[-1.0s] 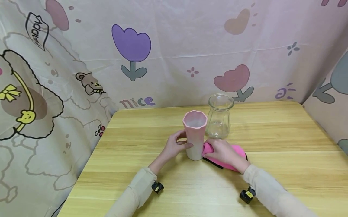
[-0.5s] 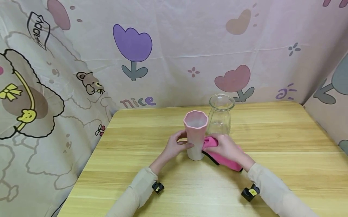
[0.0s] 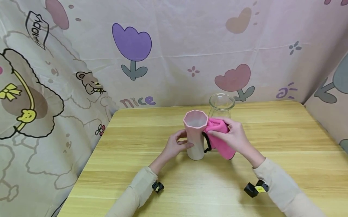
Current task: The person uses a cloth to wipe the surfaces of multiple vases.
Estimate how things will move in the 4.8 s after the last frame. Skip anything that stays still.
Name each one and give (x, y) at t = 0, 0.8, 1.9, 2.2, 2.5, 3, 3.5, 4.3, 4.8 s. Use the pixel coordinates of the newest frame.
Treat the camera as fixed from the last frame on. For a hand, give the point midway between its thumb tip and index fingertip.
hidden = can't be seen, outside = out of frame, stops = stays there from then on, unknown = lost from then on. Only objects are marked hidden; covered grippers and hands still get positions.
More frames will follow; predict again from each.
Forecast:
pink cloth with black trim: (219, 140) (229, 139) (229, 142) (228, 143) (223, 138) (218, 141) (218, 154) (220, 156) (218, 143)
right hand: (208, 126) (221, 124) (221, 128) (219, 128) (215, 124) (207, 128) (200, 141) (200, 144) (206, 129)

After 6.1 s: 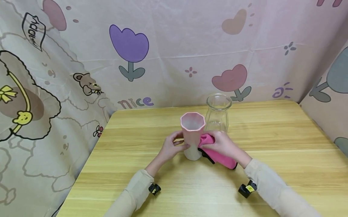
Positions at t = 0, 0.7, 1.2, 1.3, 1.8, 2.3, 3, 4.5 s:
pink cloth with black trim: (217, 154) (222, 160) (216, 153) (216, 150) (216, 139) (222, 140) (225, 141) (214, 144)
right hand: (197, 142) (199, 150) (198, 140) (200, 137) (207, 124) (214, 125) (216, 126) (200, 131)

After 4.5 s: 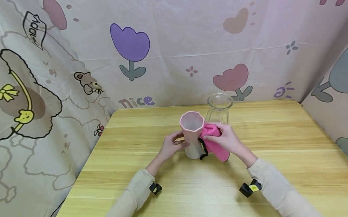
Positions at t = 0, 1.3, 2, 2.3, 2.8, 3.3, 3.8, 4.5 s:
pink cloth with black trim: (214, 144) (218, 154) (216, 135) (214, 140) (215, 150) (221, 158) (219, 156) (215, 141)
right hand: (201, 131) (198, 142) (207, 121) (205, 125) (199, 137) (197, 148) (198, 145) (204, 126)

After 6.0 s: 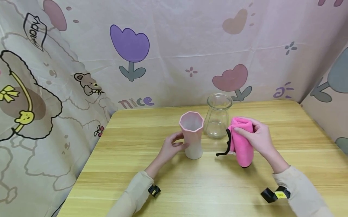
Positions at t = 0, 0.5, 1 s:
pink cloth with black trim: (241, 142) (262, 149) (274, 150)
left hand: (184, 139) (172, 141) (165, 141)
right hand: (235, 123) (254, 127) (266, 131)

